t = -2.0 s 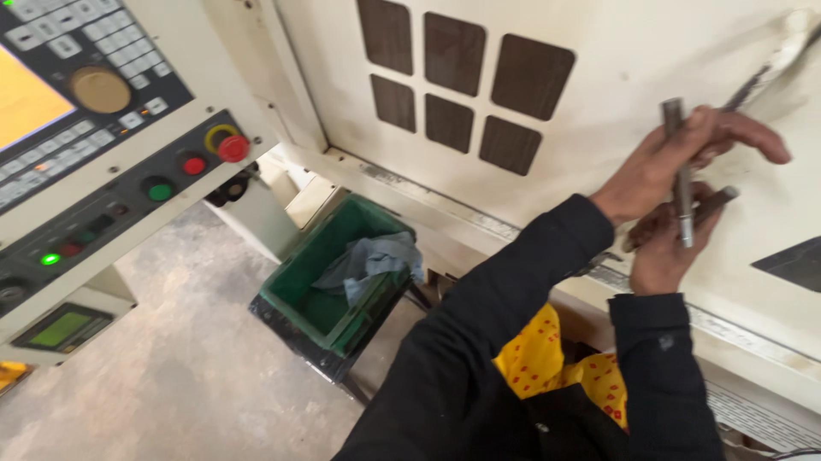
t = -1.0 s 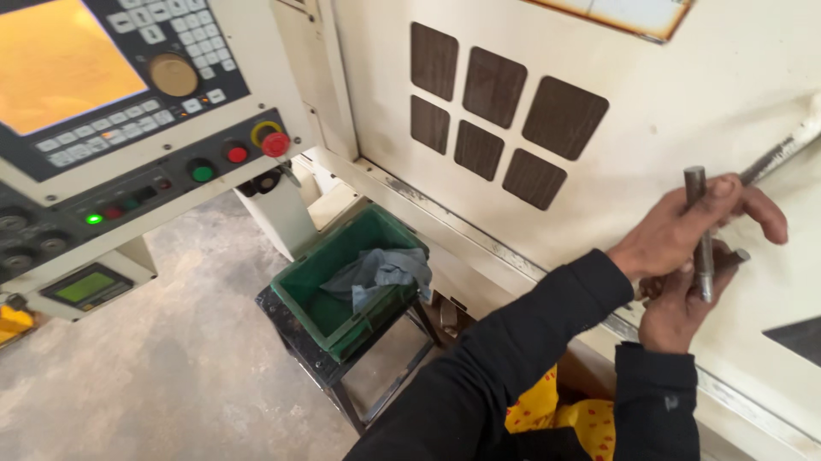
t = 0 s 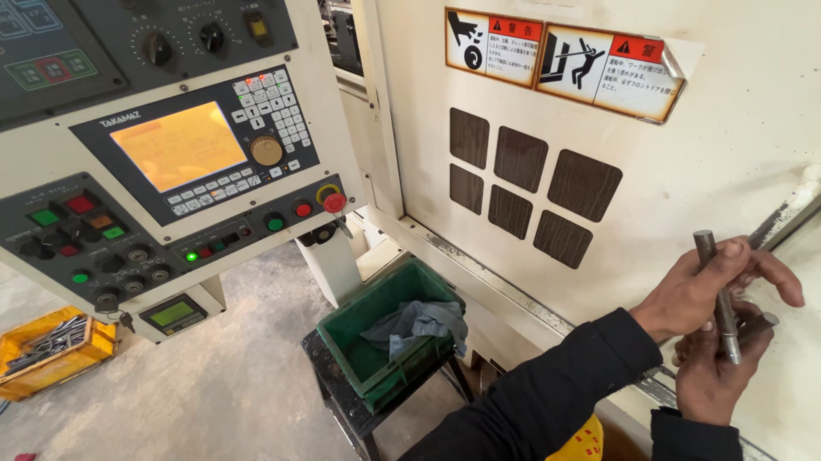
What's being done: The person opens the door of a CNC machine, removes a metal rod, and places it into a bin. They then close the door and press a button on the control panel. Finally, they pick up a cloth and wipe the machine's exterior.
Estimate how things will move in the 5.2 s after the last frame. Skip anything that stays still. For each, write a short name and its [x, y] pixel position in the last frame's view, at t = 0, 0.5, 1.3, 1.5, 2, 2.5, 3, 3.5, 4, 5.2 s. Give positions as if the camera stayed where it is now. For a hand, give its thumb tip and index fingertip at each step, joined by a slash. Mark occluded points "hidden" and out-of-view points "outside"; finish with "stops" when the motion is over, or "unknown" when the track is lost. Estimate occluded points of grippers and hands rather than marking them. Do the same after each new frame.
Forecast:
steel rod with a shiny machined tip: [718, 296] [716, 293] [711, 295] [709, 298] [696, 277] [698, 281] [701, 282] [702, 283] [702, 291] [694, 289]
plain dark steel rod: [749, 332] [748, 328] [746, 330] [745, 335] [732, 356] [732, 367] [729, 367] [730, 365] [732, 365] [719, 373]
cream sliding machine door with a long worn handle: [586, 186] [586, 183] [584, 186] [585, 184] [594, 181] [614, 189] [619, 197] [622, 203] [617, 199] [611, 178]
left hand: [723, 252]/[759, 302] [723, 250]/[758, 300] [725, 250]/[755, 304] [727, 252]/[758, 301] [716, 262]/[763, 296] [704, 262]/[758, 312] [709, 272]/[769, 315] [710, 273]/[769, 318] [707, 282]/[767, 319] [696, 274]/[753, 320]
right hand: [705, 318]/[727, 315] [700, 316]/[723, 312] [698, 320]/[723, 315] [693, 326]/[727, 314] [696, 337]/[750, 321] [697, 346]/[748, 338] [702, 357]/[738, 348] [701, 354]/[700, 349] [697, 358]/[698, 347] [688, 361]/[689, 353]

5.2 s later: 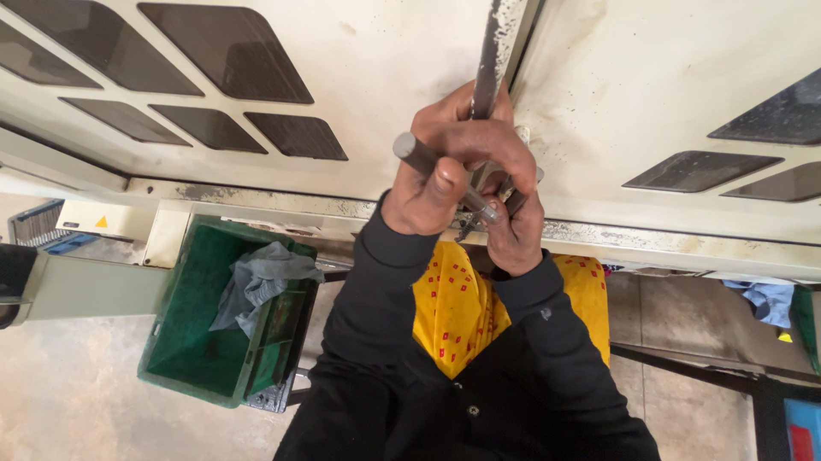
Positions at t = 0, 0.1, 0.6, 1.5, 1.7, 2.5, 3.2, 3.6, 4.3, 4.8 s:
steel rod with a shiny machined tip: [448, 179] [448, 180] [454, 184] [458, 186] [458, 187] [463, 188] [470, 184] [470, 183] [469, 186] [463, 188]
cream sliding machine door with a long worn handle: [237, 54] [237, 52] [243, 49] [245, 47] [243, 48] [242, 49] [252, 44] [250, 44] [243, 47] [232, 52]
left hand: [434, 178]/[524, 172] [432, 183]/[526, 169] [424, 188]/[523, 170] [425, 186]/[519, 167] [426, 187]/[519, 167] [447, 191]/[519, 165] [484, 192]/[523, 161] stops

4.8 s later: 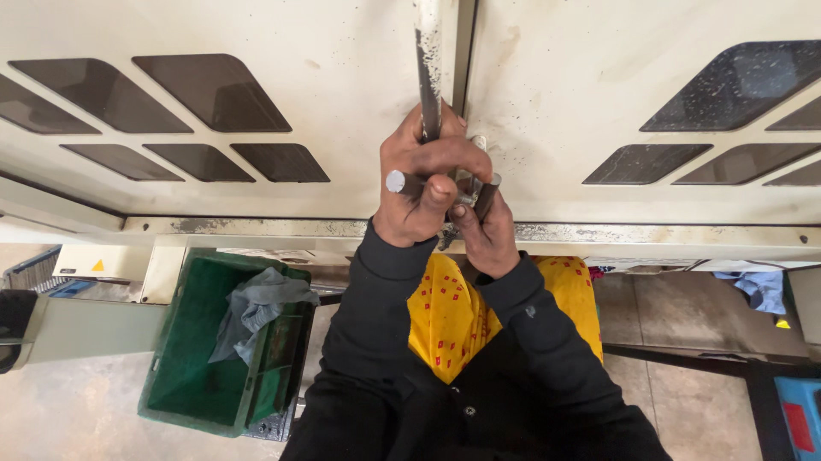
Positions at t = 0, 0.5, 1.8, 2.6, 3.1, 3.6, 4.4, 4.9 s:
cream sliding machine door with a long worn handle: [218, 90] [210, 89] [220, 82] [220, 81] [216, 83] [221, 81] [231, 81] [234, 83]
left hand: [442, 189]/[480, 168] [434, 186]/[475, 174] [434, 189]/[476, 173] [427, 189]/[474, 178] [421, 190]/[468, 187] [440, 188]/[475, 174] [450, 183]/[482, 170] [449, 187]/[485, 173]
right hand: [459, 205]/[457, 189] [458, 204]/[455, 193] [457, 208]/[457, 201] [455, 206]/[454, 200] [453, 210]/[451, 205] [457, 212]/[461, 209] [457, 209]/[460, 205] [457, 211]/[455, 201]

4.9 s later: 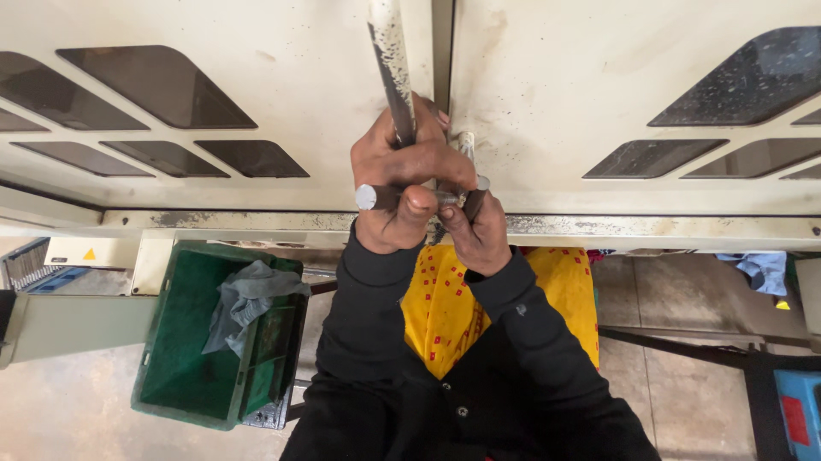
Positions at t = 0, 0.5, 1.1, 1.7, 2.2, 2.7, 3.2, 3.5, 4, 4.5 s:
cream sliding machine door with a long worn handle: [164, 85] [164, 84] [162, 84] [178, 87] [167, 79] [154, 87] [145, 90] stops
left hand: [421, 202]/[469, 175] [421, 206]/[467, 175] [417, 208]/[465, 176] [421, 206]/[466, 174] [412, 223]/[464, 176] [401, 232]/[465, 179] [359, 222]/[460, 183] [431, 187]/[468, 177] [428, 195]/[469, 177] [429, 198]/[468, 178]
right hand: [446, 205]/[444, 194] [442, 207]/[445, 197] [444, 212]/[455, 211] [442, 206]/[445, 193] [440, 209]/[436, 202] [445, 210]/[443, 205] [448, 210]/[446, 198] [452, 206]/[449, 192] stops

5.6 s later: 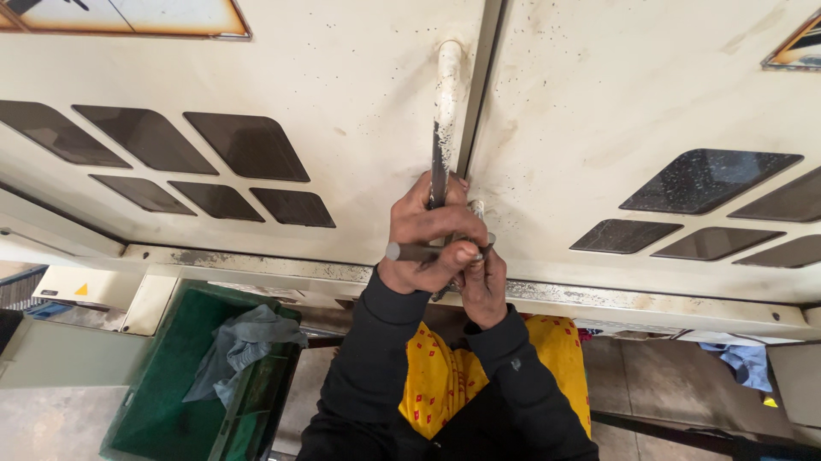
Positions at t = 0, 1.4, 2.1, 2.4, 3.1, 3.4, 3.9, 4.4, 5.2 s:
steel rod with a shiny machined tip: [435, 254] [418, 266] [418, 260] [408, 257] [399, 255] [397, 256] [395, 255] [412, 260] [422, 260]
plain dark steel rod: [485, 250] [486, 245] [483, 251] [485, 254] [481, 254] [481, 255] [479, 257] [499, 261] [498, 261]
left hand: [476, 253]/[480, 234] [469, 263]/[479, 242] [436, 244]/[473, 244] [423, 244]/[465, 251] [411, 245]/[449, 255] [415, 245]/[448, 258] [413, 245]/[444, 258] [415, 243]/[455, 248] [431, 246]/[461, 239]
right hand: [476, 264]/[456, 252] [478, 258]/[455, 260] [472, 264]/[453, 260] [473, 258]/[457, 263] [470, 263]/[454, 256] [469, 267]/[454, 261] [468, 267]/[448, 268] [487, 269]/[467, 267] [484, 270]/[464, 266]

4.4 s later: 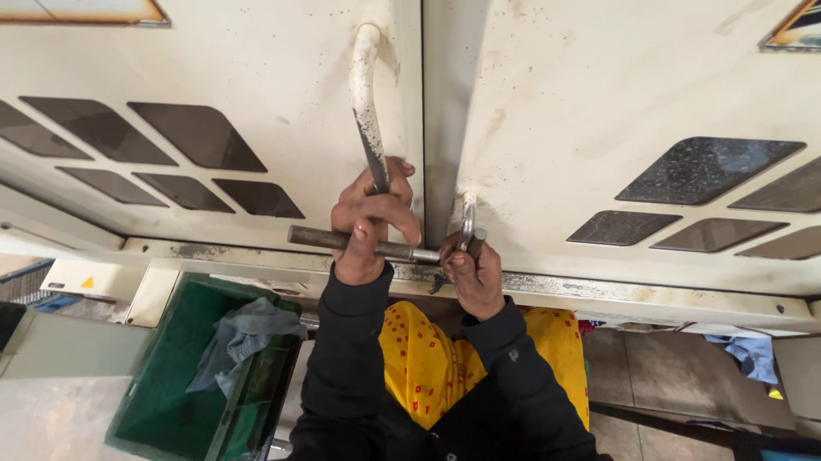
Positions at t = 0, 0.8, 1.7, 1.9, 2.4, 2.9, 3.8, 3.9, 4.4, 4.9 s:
left hand: [360, 228]/[415, 234] [378, 232]/[423, 225] [380, 230]/[423, 225] [380, 230]/[423, 225] [384, 227]/[424, 224] [383, 224]/[424, 223] [389, 223]/[428, 219] [390, 222]/[427, 219] [381, 226]/[424, 222] [364, 227]/[415, 228]

